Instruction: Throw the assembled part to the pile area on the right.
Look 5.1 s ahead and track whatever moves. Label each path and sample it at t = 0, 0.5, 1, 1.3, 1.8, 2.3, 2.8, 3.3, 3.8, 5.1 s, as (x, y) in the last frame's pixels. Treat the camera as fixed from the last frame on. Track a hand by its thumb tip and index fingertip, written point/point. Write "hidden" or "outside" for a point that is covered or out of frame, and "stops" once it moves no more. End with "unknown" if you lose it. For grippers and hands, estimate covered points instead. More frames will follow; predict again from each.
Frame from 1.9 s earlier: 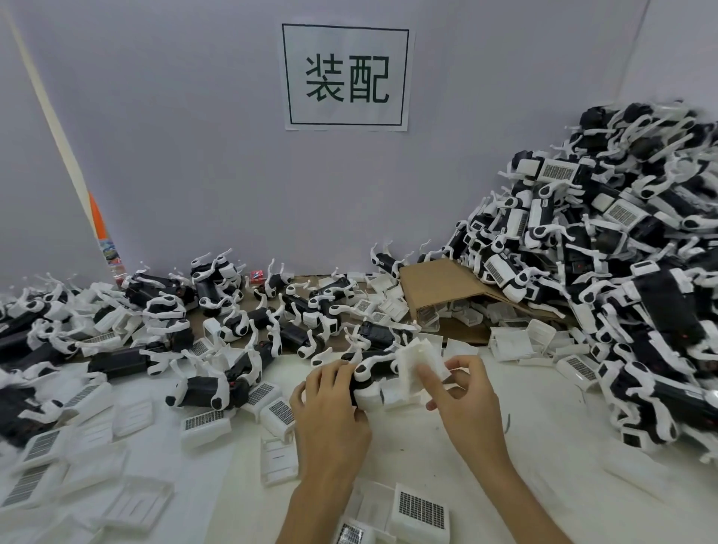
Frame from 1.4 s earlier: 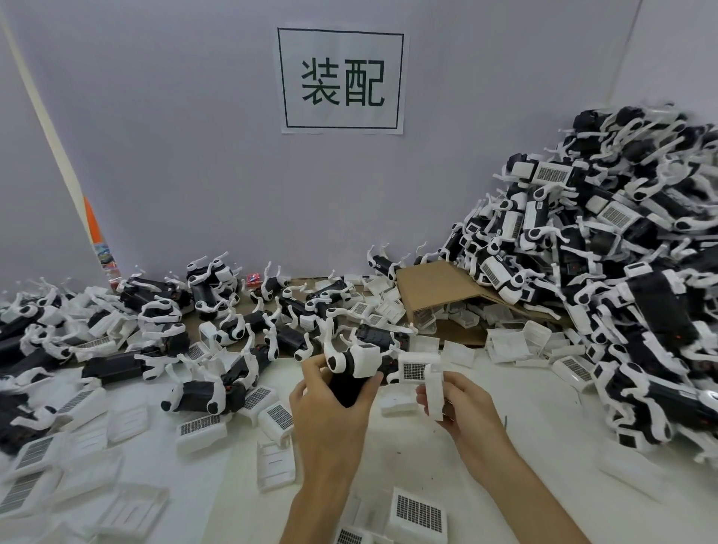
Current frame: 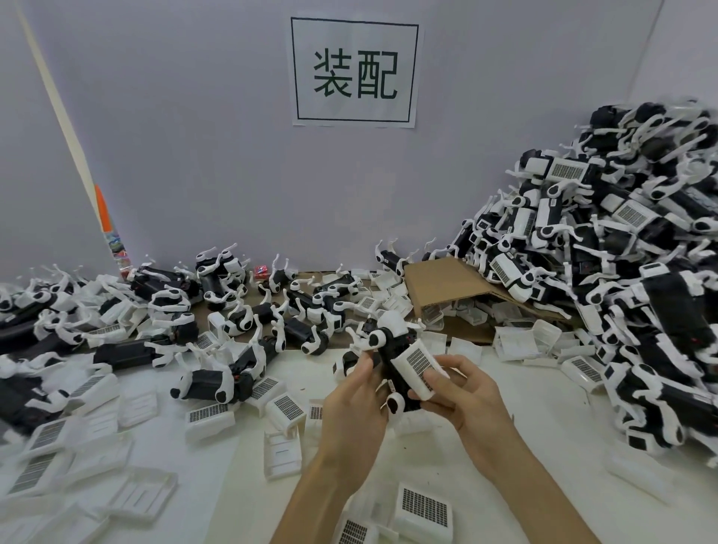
black and white toy robot dog body: (396, 361) (406, 365) (409, 366) (402, 370) (398, 372) (403, 371) (384, 375) (396, 373) (401, 380) (393, 409)
white cover with black grid: (420, 369) (415, 367) (418, 366) (407, 374) (402, 379) (405, 378) (388, 382) (399, 383) (404, 386) (390, 407)
left hand: (373, 358)/(400, 345) (383, 362)/(403, 345) (391, 367)/(410, 347) (407, 382)/(407, 352) (409, 385)/(402, 357) (408, 382)/(404, 355) (399, 372)/(401, 359) (399, 364)/(404, 358) (401, 364)/(414, 361) (340, 349)/(368, 378)
right hand: (427, 372)/(425, 358) (424, 365)/(421, 366) (428, 364)/(418, 366) (414, 374)/(404, 358) (407, 380)/(389, 375) (407, 377)/(395, 376) (394, 393)/(384, 370) (384, 395)/(389, 377) (393, 391)/(389, 377) (418, 385)/(406, 375)

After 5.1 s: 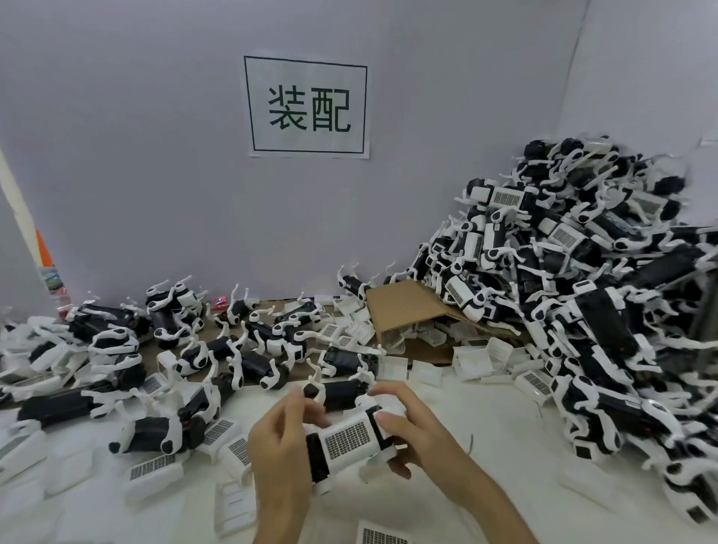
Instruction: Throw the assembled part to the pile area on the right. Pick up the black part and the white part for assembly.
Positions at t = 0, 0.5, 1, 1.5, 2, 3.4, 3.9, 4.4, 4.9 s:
black and white toy robot dog body: (340, 393) (340, 393) (340, 393) (340, 393) (340, 393) (335, 375) (352, 392) (369, 403) (361, 392)
white cover with black grid: hidden hidden hidden (366, 420) (364, 422) (392, 403) (393, 409) (385, 407) (377, 425)
white hollow plastic cover: hidden hidden hidden hidden hidden (302, 439) (315, 451) (328, 463) (325, 455)

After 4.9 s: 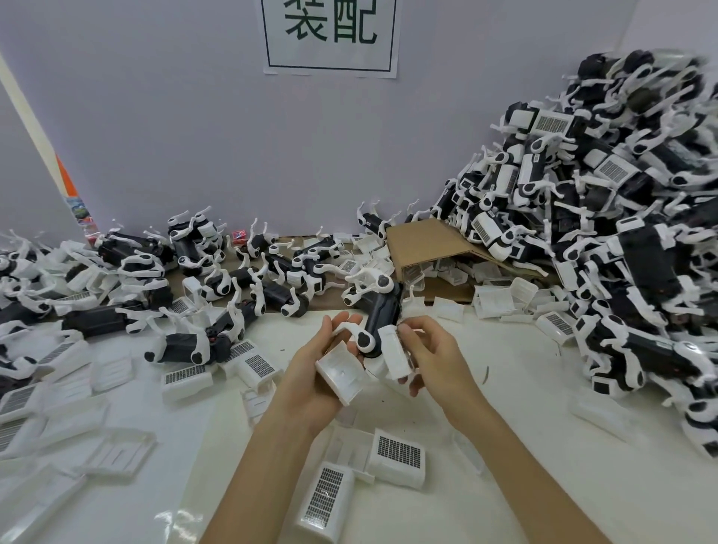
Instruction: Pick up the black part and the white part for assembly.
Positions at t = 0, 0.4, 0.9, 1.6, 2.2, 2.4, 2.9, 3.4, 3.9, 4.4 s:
black and white toy robot dog body: (379, 320) (386, 318) (400, 324) (404, 322) (383, 328) (380, 332) (373, 328) (392, 354) (388, 369) outside
white cover with black grid: (394, 351) (420, 322) (417, 326) (411, 319) (384, 329) (380, 337) (374, 339) (391, 364) (392, 361) outside
white hollow plastic cover: (342, 374) (349, 372) (362, 378) (372, 391) hidden hidden hidden hidden hidden hidden
left hand: (335, 316)/(354, 316) (338, 315)/(356, 314) (355, 319)/(376, 318) (368, 326)/(383, 319) (386, 321)/(388, 315) (377, 327)/(384, 319) (376, 323)/(381, 321) (392, 335)/(390, 317) (307, 312)/(326, 311) (314, 322)/(340, 325)
right hand: (400, 326)/(393, 330) (435, 308)/(418, 313) (429, 314)/(408, 318) (425, 303)/(377, 315) (390, 330)/(376, 321) (382, 337)/(374, 326) (382, 335)/(394, 303) (401, 334)/(394, 310) (407, 335)/(410, 328) (542, 15)/(529, 16)

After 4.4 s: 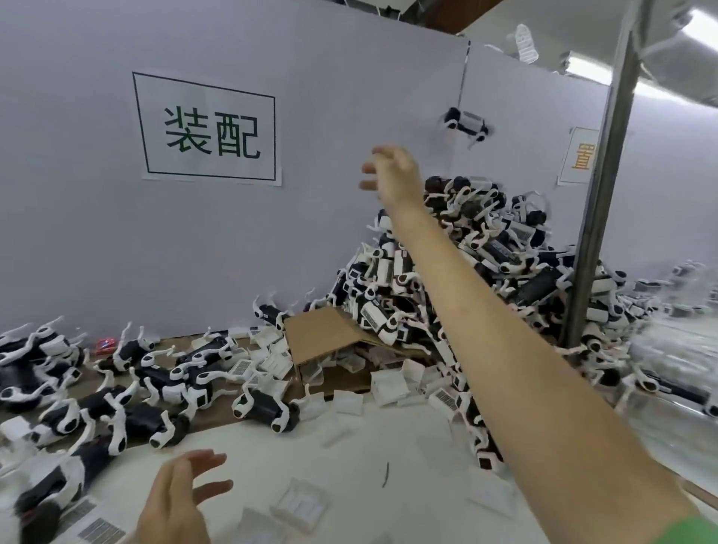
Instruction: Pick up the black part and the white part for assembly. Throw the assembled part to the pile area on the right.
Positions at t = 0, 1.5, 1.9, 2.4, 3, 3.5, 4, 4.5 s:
black and white toy robot dog body: (266, 408) (259, 426) (204, 427) (164, 457) (159, 465) (223, 446) (205, 455) (207, 451)
white cover with black grid: hidden hidden (269, 457) (253, 475) (272, 454) (279, 441) (235, 438) (218, 449)
left hand: (182, 461)/(215, 459) (221, 474)/(239, 467) (224, 438)/(227, 437) (173, 446)/(206, 434) (174, 441)/(202, 436) (239, 438)/(245, 429) (215, 446)/(227, 443) (235, 447)/(238, 437)
right hand: (375, 165)/(365, 165) (265, 442)/(256, 423) (257, 414)/(246, 404) (229, 489)/(236, 422) (270, 432)/(270, 404) (279, 417)/(282, 407) (253, 443)/(238, 422) (230, 459)/(233, 428)

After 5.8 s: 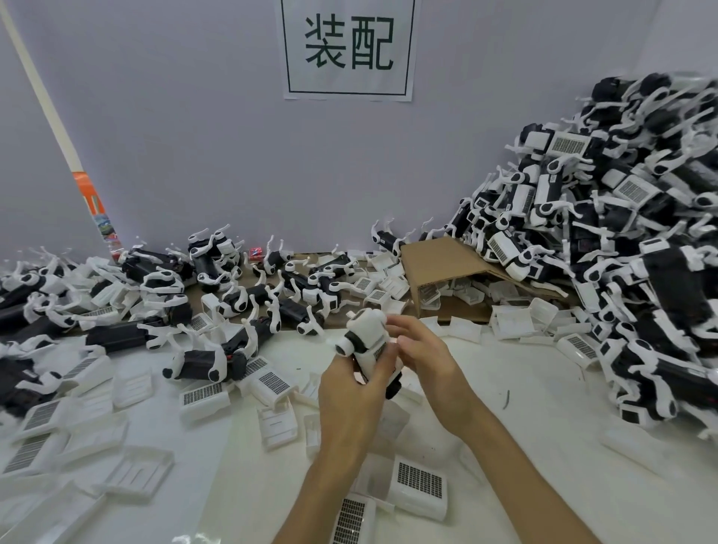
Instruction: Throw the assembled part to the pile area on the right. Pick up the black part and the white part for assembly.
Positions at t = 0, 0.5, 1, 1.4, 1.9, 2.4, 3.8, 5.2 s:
black and white toy robot dog body: (374, 352) (374, 358) (379, 364) (386, 372) (404, 375) (395, 371) hidden hidden
white cover with black grid: (374, 359) (375, 370) (376, 369) (387, 378) (404, 378) (399, 366) hidden hidden
left hand: (394, 341)/(388, 348) (401, 378)/(391, 352) (396, 363)/(386, 356) (400, 361)/(403, 352) (411, 360)/(420, 354) (348, 336)/(376, 353) (459, 412)/(467, 393) outside
right hand: (393, 339)/(376, 321) (370, 353)/(375, 326) (371, 350)/(378, 334) (383, 348)/(378, 332) (398, 340)/(386, 338) (415, 350)/(395, 339) (399, 390)/(390, 370) (393, 381)/(392, 370)

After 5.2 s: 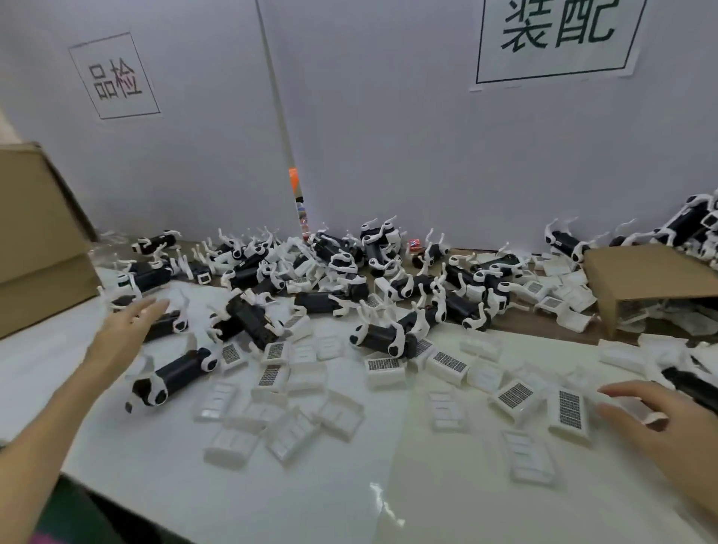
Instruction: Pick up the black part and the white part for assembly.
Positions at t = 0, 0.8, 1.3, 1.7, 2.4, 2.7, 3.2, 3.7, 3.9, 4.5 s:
black and white toy robot dog body: (383, 339) (383, 339) (383, 339) (495, 343) (510, 335) (496, 335) (477, 337) (494, 311) (535, 334) (560, 367)
white cover with black grid: (632, 408) (634, 409) (625, 412) (624, 414) (623, 400) (636, 393) (615, 374) (607, 379) (617, 367) (591, 378)
black and white toy robot dog body: (321, 303) (395, 288) hidden hidden hidden hidden hidden hidden hidden hidden
left hand: (172, 296)/(163, 303) (480, 295)/(479, 299) (369, 527)/(356, 470) (518, 398)/(459, 332) (501, 363)/(496, 326) (477, 362)/(487, 344) (461, 355)/(467, 353) (460, 317)/(470, 326) (486, 322)/(499, 334) (507, 329)/(517, 349)
right hand: (589, 403)/(594, 391) (599, 405)/(602, 397) (595, 405)/(598, 398) (594, 409)/(601, 401) (600, 411)/(604, 374) (618, 412)/(633, 374) (593, 390)/(618, 356) (605, 375)/(589, 368) (601, 384)/(627, 350) (588, 400)/(588, 354)

